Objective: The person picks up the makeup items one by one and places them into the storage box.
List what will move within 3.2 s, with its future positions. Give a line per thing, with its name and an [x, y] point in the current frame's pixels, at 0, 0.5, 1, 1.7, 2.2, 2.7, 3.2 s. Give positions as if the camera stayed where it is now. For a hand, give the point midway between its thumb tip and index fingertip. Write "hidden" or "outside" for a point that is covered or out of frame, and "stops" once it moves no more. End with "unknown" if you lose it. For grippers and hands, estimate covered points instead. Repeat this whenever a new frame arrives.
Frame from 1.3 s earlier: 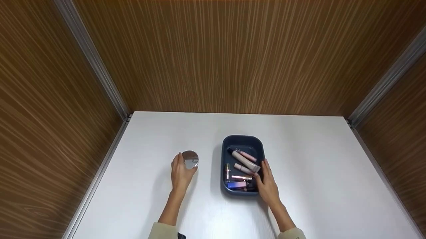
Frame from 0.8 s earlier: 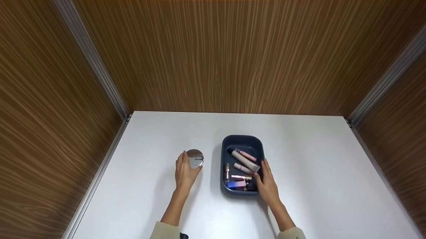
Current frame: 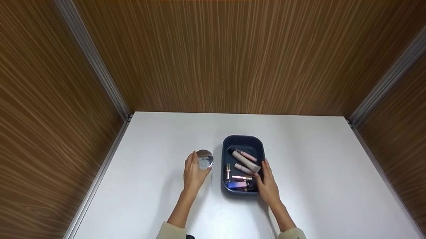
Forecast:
round silver mirrored compact: [204, 159] [208, 159] [212, 160] [219, 162] [225, 165] [233, 172] hidden
left hand: [206, 158] [210, 159] [214, 158] [222, 161] [227, 164] [234, 170] unknown

